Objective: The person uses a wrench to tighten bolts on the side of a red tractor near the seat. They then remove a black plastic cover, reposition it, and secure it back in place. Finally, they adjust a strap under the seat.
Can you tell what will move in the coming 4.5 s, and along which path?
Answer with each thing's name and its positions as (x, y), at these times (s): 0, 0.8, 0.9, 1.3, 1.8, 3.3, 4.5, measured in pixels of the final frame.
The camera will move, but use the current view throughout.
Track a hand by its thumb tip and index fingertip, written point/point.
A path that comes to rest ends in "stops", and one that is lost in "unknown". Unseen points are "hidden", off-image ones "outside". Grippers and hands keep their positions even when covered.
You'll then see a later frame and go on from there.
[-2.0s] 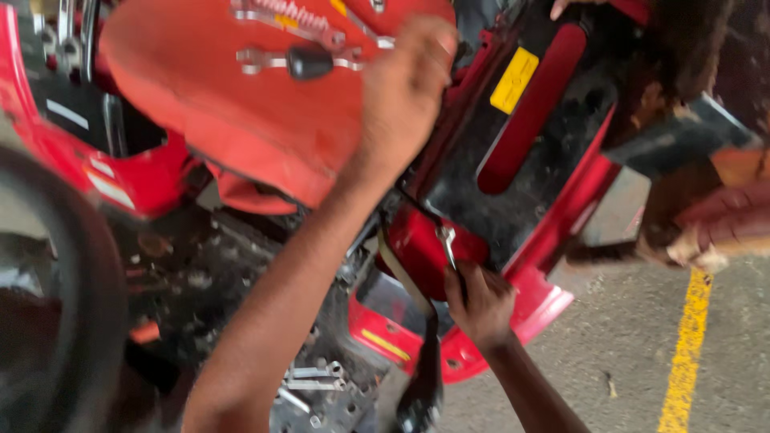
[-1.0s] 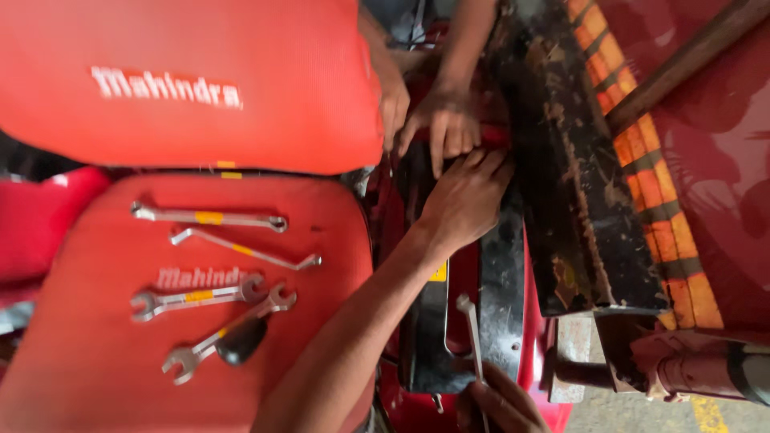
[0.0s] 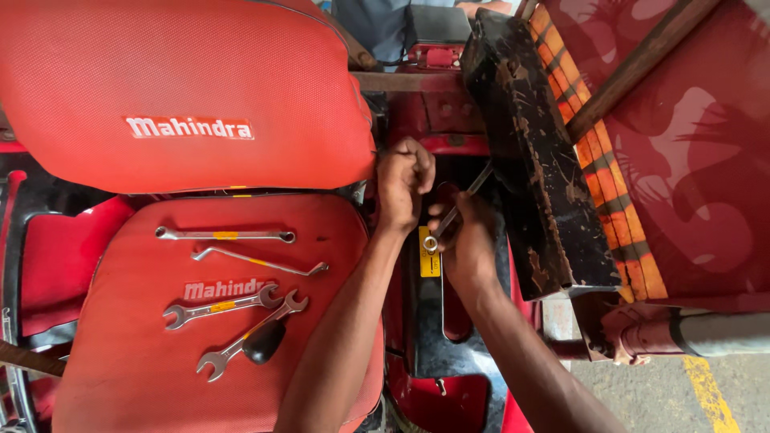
silver ring wrench with yellow band: (461, 206) (438, 174) (441, 180) (439, 184) (441, 184) hidden (447, 179)
left hand: (408, 154)/(418, 164) (396, 134)/(418, 118) (397, 134)/(419, 120) (408, 137)/(424, 125) (411, 131)/(427, 123) (472, 182)/(489, 157) (437, 123)/(454, 112)
right hand: (467, 195)/(456, 196) (448, 164)/(424, 163) (445, 164)/(425, 167) (433, 175)/(421, 179) (428, 179)/(421, 188) (542, 260)/(533, 247) (416, 184)/(404, 189)

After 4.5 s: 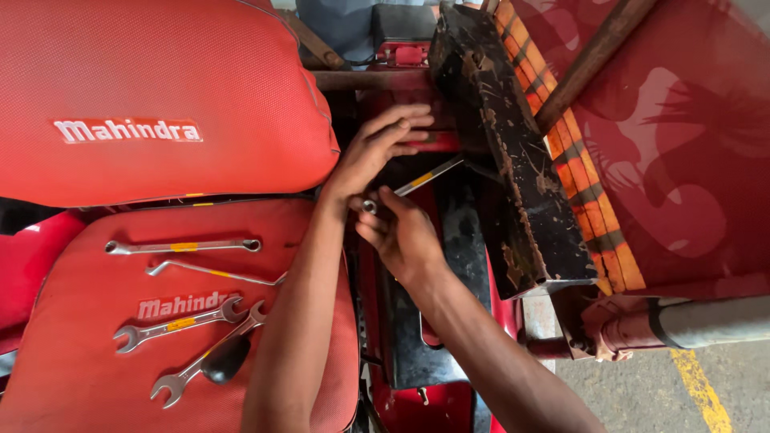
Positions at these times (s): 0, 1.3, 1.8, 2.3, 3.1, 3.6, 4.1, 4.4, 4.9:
silver ring wrench with yellow band: (417, 183) (436, 203) (450, 211) (463, 219) (444, 208) (432, 201) (463, 218) (481, 228) (470, 220)
left hand: (405, 126)/(423, 115) (436, 169)/(459, 150) (441, 173)/(460, 158) (434, 173)/(464, 156) (435, 178)/(464, 157) (428, 174)/(464, 150) (431, 174)/(462, 152) (431, 173)/(459, 157) (435, 167)/(459, 155)
right hand: (387, 189)/(374, 194) (422, 228)/(411, 222) (507, 269)/(491, 266) (464, 259)/(454, 251) (511, 259)/(501, 256) (409, 222)/(396, 224) (503, 260)/(478, 258) (485, 256)/(469, 257) (467, 255)/(454, 258)

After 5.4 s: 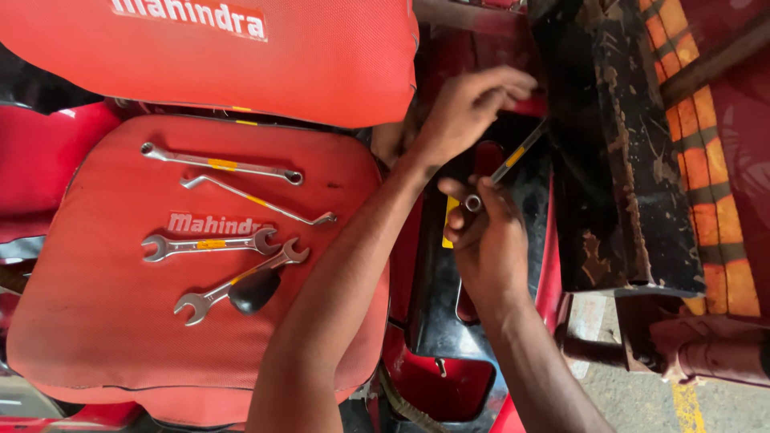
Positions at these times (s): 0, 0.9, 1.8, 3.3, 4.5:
silver ring wrench with yellow band: (513, 160) (502, 144) (473, 138) (502, 157) (491, 102)
left hand: (501, 92)/(530, 81) (510, 77)/(531, 74) (508, 123)/(508, 125) (532, 121)/(530, 129) (548, 86)/(533, 83)
right hand: (488, 183)/(477, 179) (477, 155)/(464, 151) (580, 92)/(606, 56) (556, 99)/(568, 78) (571, 89)/(568, 83)

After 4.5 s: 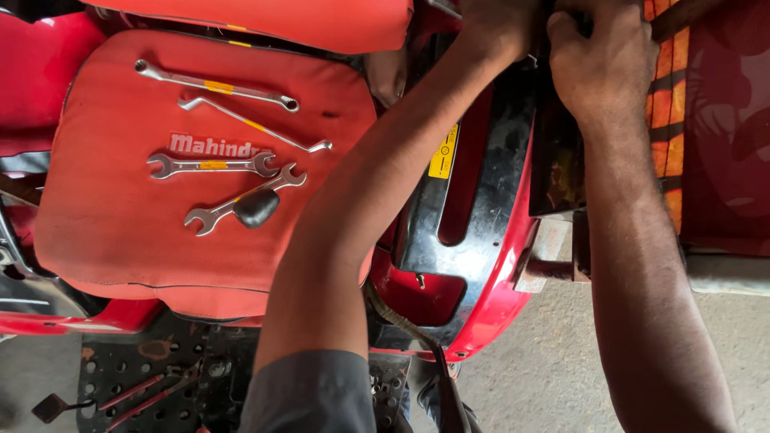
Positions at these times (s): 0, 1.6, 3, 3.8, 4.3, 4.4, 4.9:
silver ring wrench with yellow band: (487, 32) hidden (489, 30) (481, 31) (526, 128) (522, 111) (477, 46)
left hand: (546, 19)/(532, 14) (550, 44)/(551, 47) (527, 33)/(530, 27) (520, 31)/(520, 17) (541, 87)/(544, 95) (535, 88)/(536, 93) (508, 35)/(509, 34)
right hand: (564, 23)/(562, 16) (562, 25)/(570, 8) (562, 27)/(565, 5) (566, 16)/outside (573, 9)/outside (590, 4)/outside (602, 1)/outside

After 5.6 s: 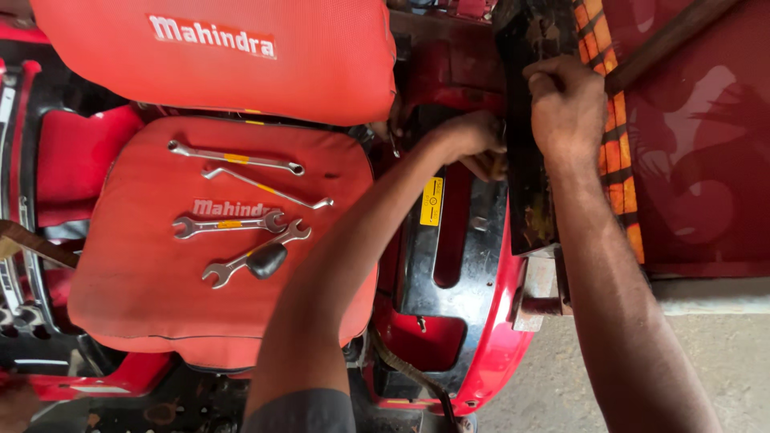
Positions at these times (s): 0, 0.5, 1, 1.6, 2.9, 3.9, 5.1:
silver ring wrench with yellow band: (494, 172) (452, 115) (452, 90) (491, 172) (505, 171) (502, 162) (504, 178)
left hand: (508, 145)/(512, 145) (494, 105)/(485, 103) (484, 97)/(483, 92) (510, 134)/(508, 141) (513, 143)/(519, 147) (510, 138)/(512, 142) (521, 131)/(527, 133)

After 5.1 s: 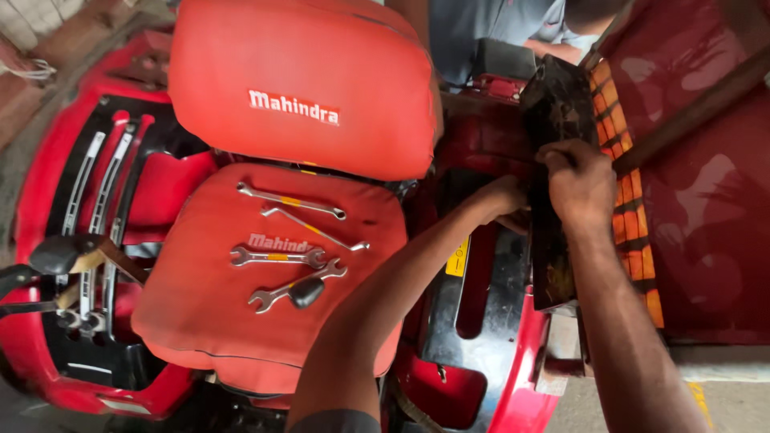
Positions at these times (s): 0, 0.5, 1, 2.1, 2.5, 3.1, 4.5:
silver ring wrench with yellow band: (529, 241) (500, 217) (488, 160) (315, 229) (264, 239) stops
left hand: (548, 199)/(554, 202) (530, 189)/(529, 193) (527, 167)/(527, 156) (333, 219)/(335, 217) (442, 203)/(443, 197) (536, 183)/(538, 158) (533, 186)/(535, 163)

